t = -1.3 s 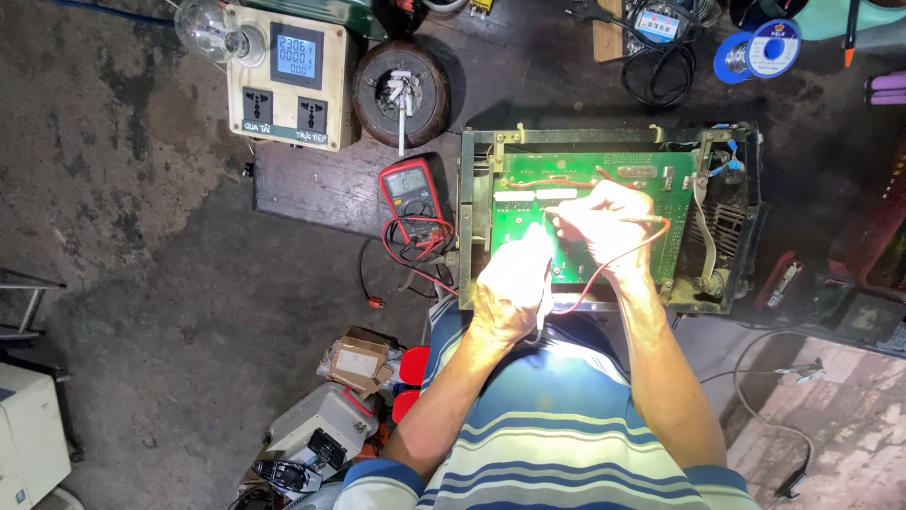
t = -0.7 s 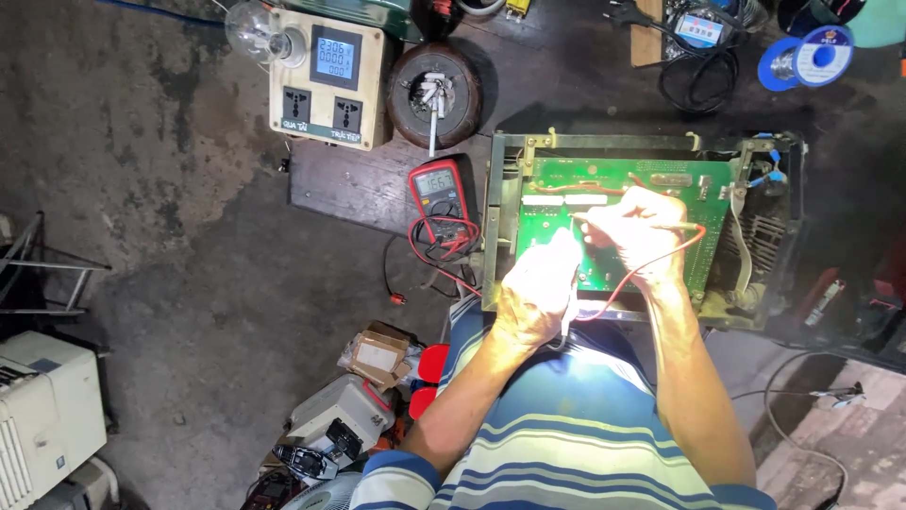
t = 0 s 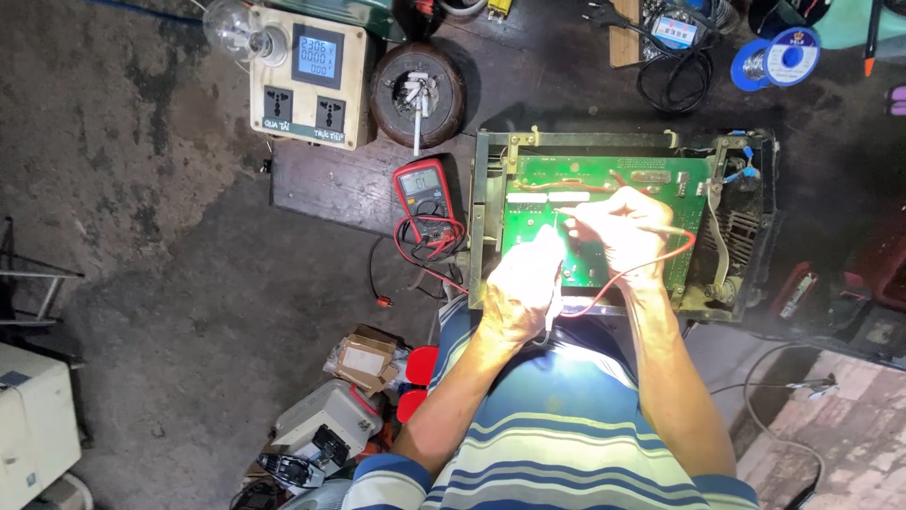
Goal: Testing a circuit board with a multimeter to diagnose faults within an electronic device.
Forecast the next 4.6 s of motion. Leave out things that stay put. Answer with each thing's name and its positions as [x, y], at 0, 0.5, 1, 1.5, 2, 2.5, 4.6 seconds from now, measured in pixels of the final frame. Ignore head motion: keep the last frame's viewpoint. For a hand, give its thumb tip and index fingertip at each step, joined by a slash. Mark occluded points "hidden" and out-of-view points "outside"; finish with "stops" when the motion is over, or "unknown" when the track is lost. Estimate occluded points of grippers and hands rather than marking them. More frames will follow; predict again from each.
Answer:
red test probe with lead: [619, 221] [601, 216] [591, 216] [591, 214] [590, 208] [592, 208] [790, 460]
black test probe with lead: [555, 272] [535, 274] [536, 270] [535, 271] [536, 270] [538, 271] [742, 467]
left hand: [558, 260]/[561, 246] [539, 264]/[541, 252] [539, 260]/[540, 248] [536, 259]/[539, 249] [538, 260]/[540, 251] [538, 258]/[541, 251] [451, 229]/[402, 215]
right hand: [571, 206]/[587, 216] [561, 205]/[582, 216] [557, 204]/[577, 213] [551, 206]/[575, 214] [545, 205]/[572, 211] [546, 204]/[576, 212] [731, 437]/[762, 463]

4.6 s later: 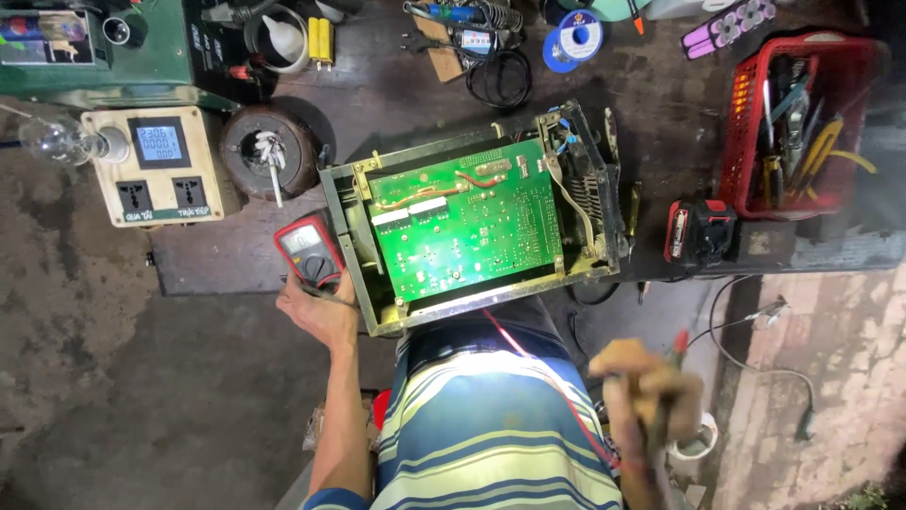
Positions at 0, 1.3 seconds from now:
red digital multimeter: [311, 252] [656, 283]
red test probe with lead: [668, 390] [724, 295]
black test probe with lead: [633, 411] [712, 311]
left hand: [345, 269]/[293, 269] [650, 315]/[628, 281]
right hand: [618, 385]/[647, 400] [703, 299]/[702, 284]

